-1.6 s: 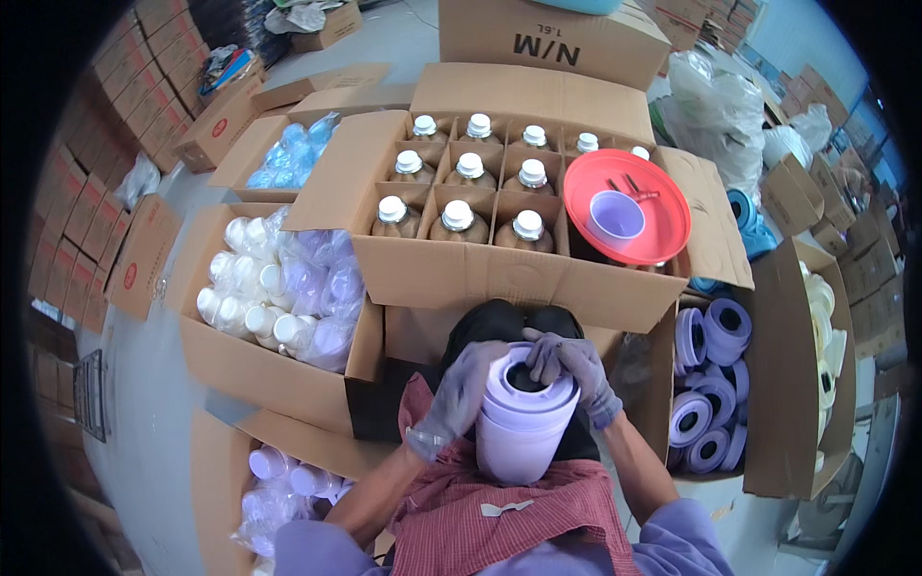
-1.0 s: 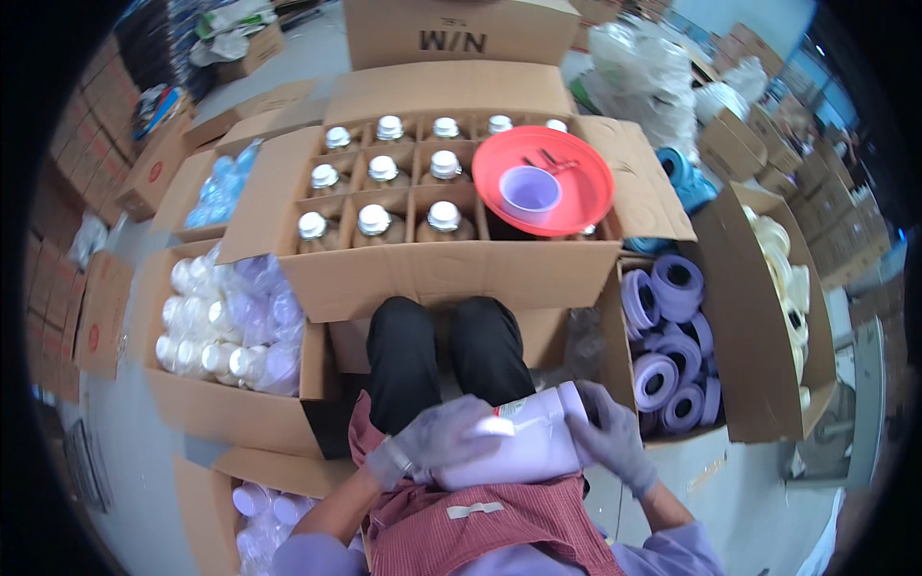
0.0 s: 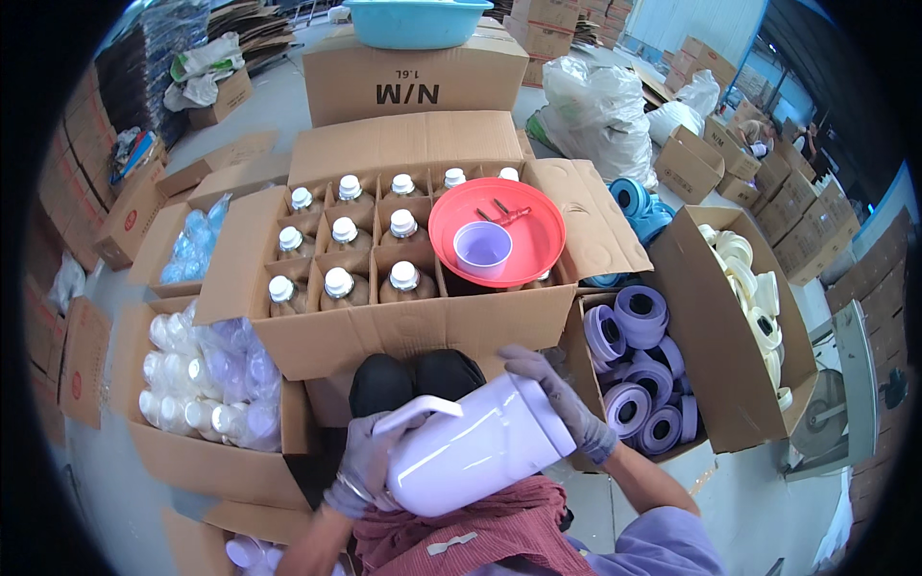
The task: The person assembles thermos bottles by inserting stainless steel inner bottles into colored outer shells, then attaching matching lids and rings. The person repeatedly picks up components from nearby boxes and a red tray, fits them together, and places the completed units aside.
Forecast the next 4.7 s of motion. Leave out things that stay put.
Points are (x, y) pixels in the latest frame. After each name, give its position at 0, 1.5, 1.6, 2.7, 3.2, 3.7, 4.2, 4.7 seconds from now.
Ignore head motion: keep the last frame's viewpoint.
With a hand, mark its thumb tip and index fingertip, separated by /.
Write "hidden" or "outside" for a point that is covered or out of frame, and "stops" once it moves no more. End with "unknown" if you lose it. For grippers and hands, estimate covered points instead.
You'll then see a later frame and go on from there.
purple thermos: (473, 446) (325, 236) (328, 233) (378, 405) (370, 421) (359, 398) (416, 465) hidden
purple base ring: (543, 413) (258, 165) (265, 161) (410, 382) (408, 400) (432, 393) hidden hidden
purple cup lid: (481, 249) (459, 309) (448, 317) hidden hidden hidden (421, 376) hidden
red two-pronged wrench: (504, 216) (504, 216) (504, 216) (508, 227) (430, 386) (473, 384) (471, 310) (470, 243)
cardboard box with dividers: (403, 262) (403, 262) (403, 262) (403, 262) (403, 262) (403, 262) (403, 262) (424, 243)
left hand: (421, 432)/(426, 414) (323, 320)/(322, 284) (331, 317)/(330, 281) (297, 399)/(312, 394) (324, 388)/(343, 393) (290, 380)/(288, 365) (402, 442)/(404, 408) (268, 339)/(271, 343)
right hand: (528, 384)/(511, 349) (458, 338)/(457, 295) (445, 341)/(446, 301) (511, 228)/(507, 216) (440, 396)/(423, 395) (455, 364)/(456, 376) (397, 272)/(384, 250) (271, 336)/(279, 324)

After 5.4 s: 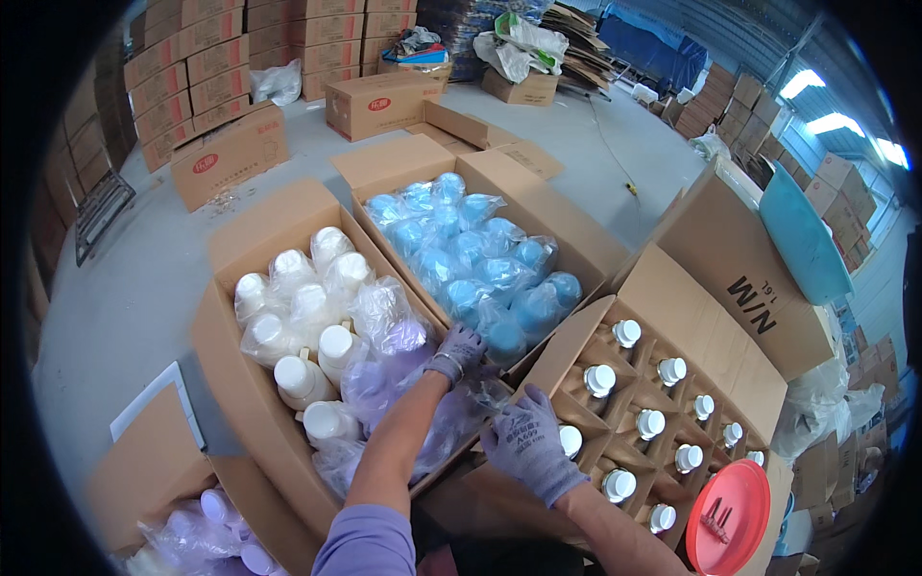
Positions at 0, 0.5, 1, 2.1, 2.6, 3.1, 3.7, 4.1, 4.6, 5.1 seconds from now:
purple cup lid: hidden hidden hidden outside outside outside (148, 563) (148, 573) hidden hidden
clear plastic bag: hidden hidden (413, 386) (601, 453) outside outside hidden outside outside hidden
blue thermos shell: hidden hidden hidden hidden hidden hidden hidden hidden (424, 395) (344, 432)
left hand: (477, 353)/(476, 351) (428, 429)/(411, 407) (430, 380)/(421, 365) (563, 472)/(572, 439) outside outside (177, 573)/(172, 570) (262, 487)/(258, 472) (433, 393)/(430, 353) (234, 536)/(238, 483)
right hand: (485, 426)/(501, 429) (488, 418)/(506, 422) (475, 417)/(493, 419) (609, 489)/(622, 481) outside outside outside (502, 474)/(507, 439) (487, 448)/(515, 396) (496, 517)/(537, 444)

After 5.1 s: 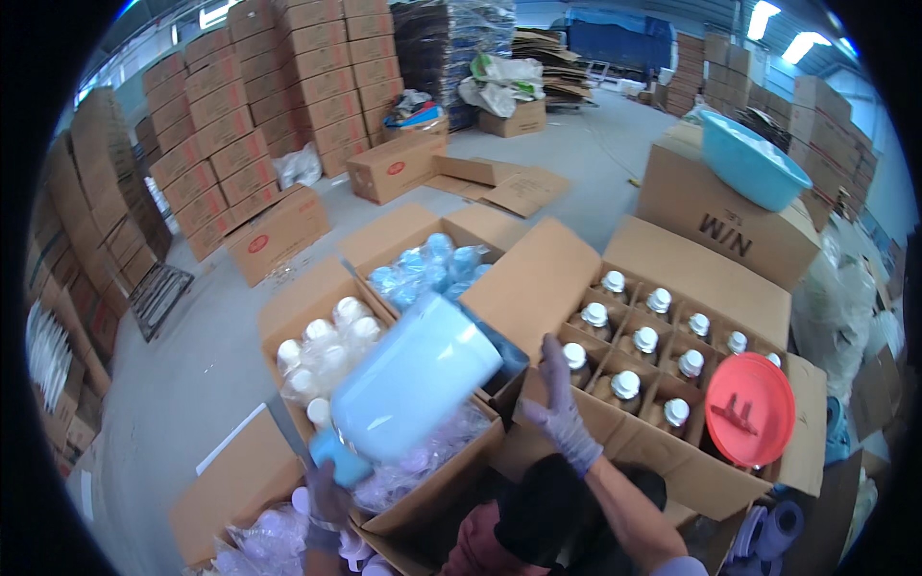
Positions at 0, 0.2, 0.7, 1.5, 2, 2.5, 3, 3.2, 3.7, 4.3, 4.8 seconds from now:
blue thermos shell: (413, 379) (538, 464) (571, 551) (587, 529) (587, 529) (534, 541) (554, 528) (576, 502) (594, 535) (591, 555) (586, 541)
blue cup lid: (339, 455) (465, 543) (745, 390) (736, 417) stops
silver inner bottle: (670, 418) (670, 418) (675, 411) (683, 401) (639, 410) (613, 472) (584, 528) (638, 498) (639, 554) (613, 533) (603, 534)
left hand: (332, 458)/(336, 429) (425, 508)/(481, 517) (732, 410)/(744, 361) (621, 404)/(631, 409) (595, 348)/(616, 339) (514, 502)/(513, 474) (529, 493)/(530, 482) (532, 502)/(533, 495) (552, 486)/(544, 480) (623, 521)/(604, 502) (593, 430)/(586, 403)
right hand: (519, 403)/(537, 349) (610, 472)/(623, 450) (588, 559)/(608, 531) (682, 374)/(688, 345) (648, 509)/(673, 470) outside/(607, 553) (585, 575)/(615, 502) (623, 531)/(669, 465) outside/(684, 524) (755, 486)/(782, 472) (750, 445)/(764, 439)

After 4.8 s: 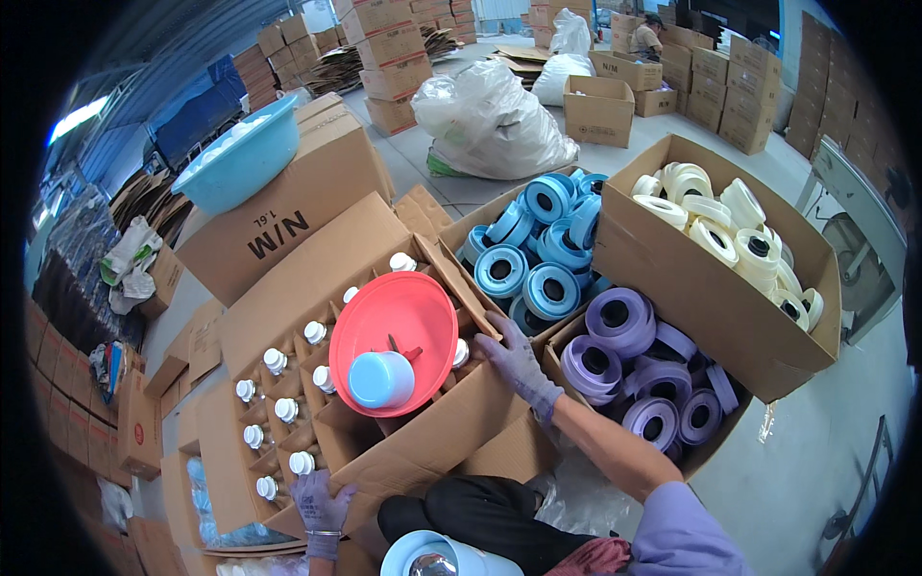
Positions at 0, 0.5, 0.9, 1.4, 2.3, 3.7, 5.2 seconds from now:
blue base ring: hidden hidden hidden hidden (526, 336) (311, 488) (417, 556)
left hand: (359, 489)/(330, 481) (369, 473)/(340, 472) (349, 483)/(328, 467) (527, 359)/(518, 340) (528, 357)/(522, 351) (337, 519)/(296, 487) (398, 573)/(400, 556)
right hand: (478, 343)/(493, 312) (491, 318)/(492, 302) (507, 309)/(518, 304) (501, 314)/(502, 316) (519, 370)/(516, 364) (359, 525)/(305, 495) (422, 532)/(403, 526)

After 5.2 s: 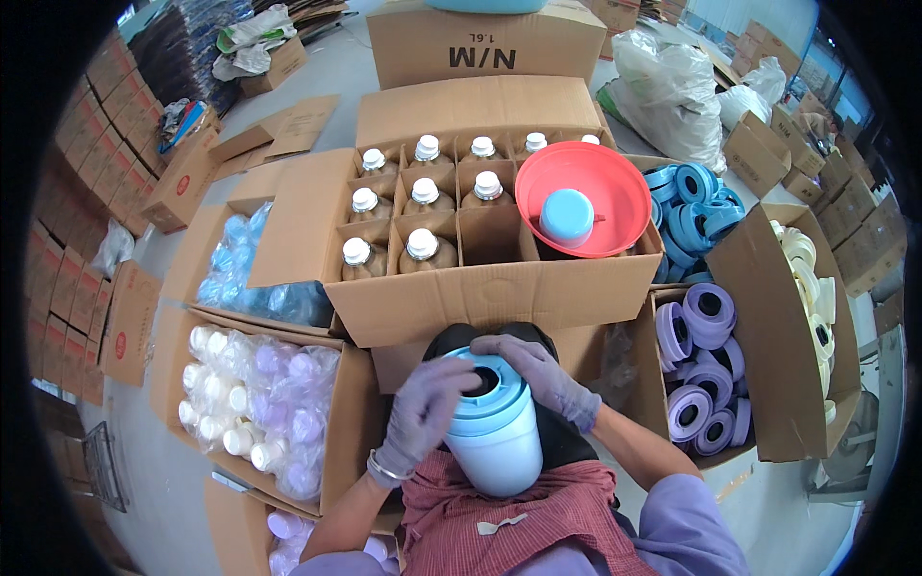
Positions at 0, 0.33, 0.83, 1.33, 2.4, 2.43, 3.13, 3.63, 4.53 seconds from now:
blue thermos shell: (493, 432) (486, 429) (500, 434) (551, 473) (542, 393) (543, 392) (543, 375) (529, 374) (448, 205)
blue cup lid: (566, 216) (566, 216) (566, 216) (566, 216) (566, 216) (566, 216) (566, 216) (566, 216) (535, 309)
blue base ring: (483, 386) (470, 386) (487, 393) (614, 479) (616, 390) (615, 393) (619, 379) (601, 360) (389, 125)
left hand: (460, 393)/(472, 376) (454, 371)/(465, 364) (457, 375)/(464, 355) (513, 483)/(520, 454) (508, 416)/(529, 395) (515, 426)/(541, 400) (526, 408)/(545, 388) (491, 388)/(503, 369) (460, 290)/(438, 252)
right hand: (499, 365)/(480, 351) (504, 353)/(489, 352) (514, 399)/(491, 368) (615, 431)/(608, 429) (604, 349)/(578, 344) (599, 343)/(574, 346) (614, 326)/(578, 337) (600, 318)/(572, 318) (559, 286)/(494, 297)

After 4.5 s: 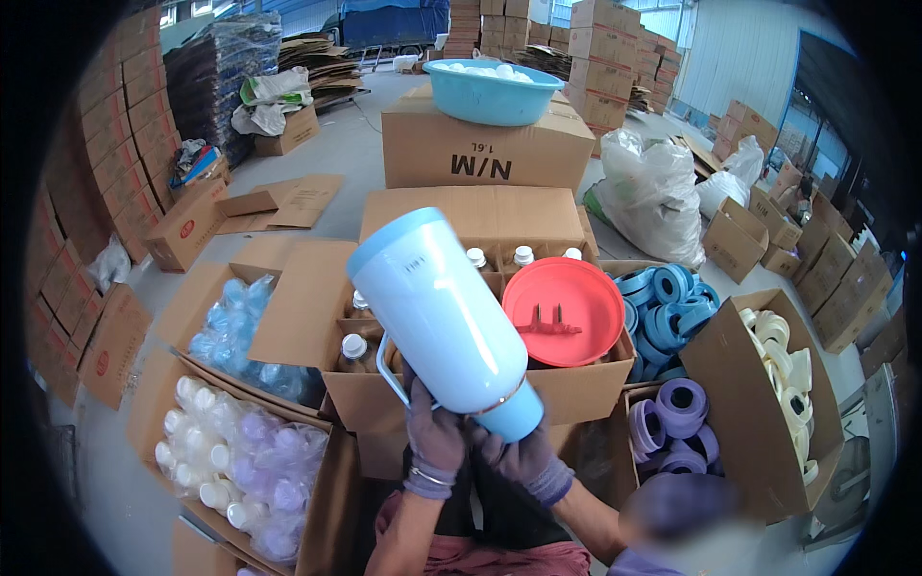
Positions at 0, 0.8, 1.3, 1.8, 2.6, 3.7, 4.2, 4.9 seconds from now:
red two-pronged wrench: (547, 325) (513, 369) (500, 446) (566, 319) stops
blue thermos shell: (439, 317) (411, 475) (418, 472) (474, 523) (467, 488) (467, 488) (467, 488) (403, 545)
blue cup lid: (511, 412) hidden hidden (479, 439) (448, 447) (448, 447) (448, 447) (326, 508)
blue base ring: (393, 238) (445, 450) (476, 458) outside hidden hidden hidden hidden
clear plastic bag: hidden hidden hidden hidden hidden (329, 259) (388, 400) (380, 551)
cardboard box with dividers: (468, 317) (468, 317) (468, 317) (468, 317) (489, 325) (458, 317) stops
left hand: (445, 393)/(428, 358) (358, 445)/(372, 452) (355, 442)/(362, 444) (484, 498)/(492, 472) (316, 362)/(307, 355) (313, 309)/(300, 271) (386, 498)/(390, 498) (356, 565)/(351, 549)
right hand: (534, 392)/(475, 399) (512, 383)/(511, 369) (486, 461)/(495, 447) (573, 326)/(574, 317) (339, 397)/(342, 392) (370, 315)/(381, 306) (474, 442)/(479, 425) (511, 563)/(501, 552)

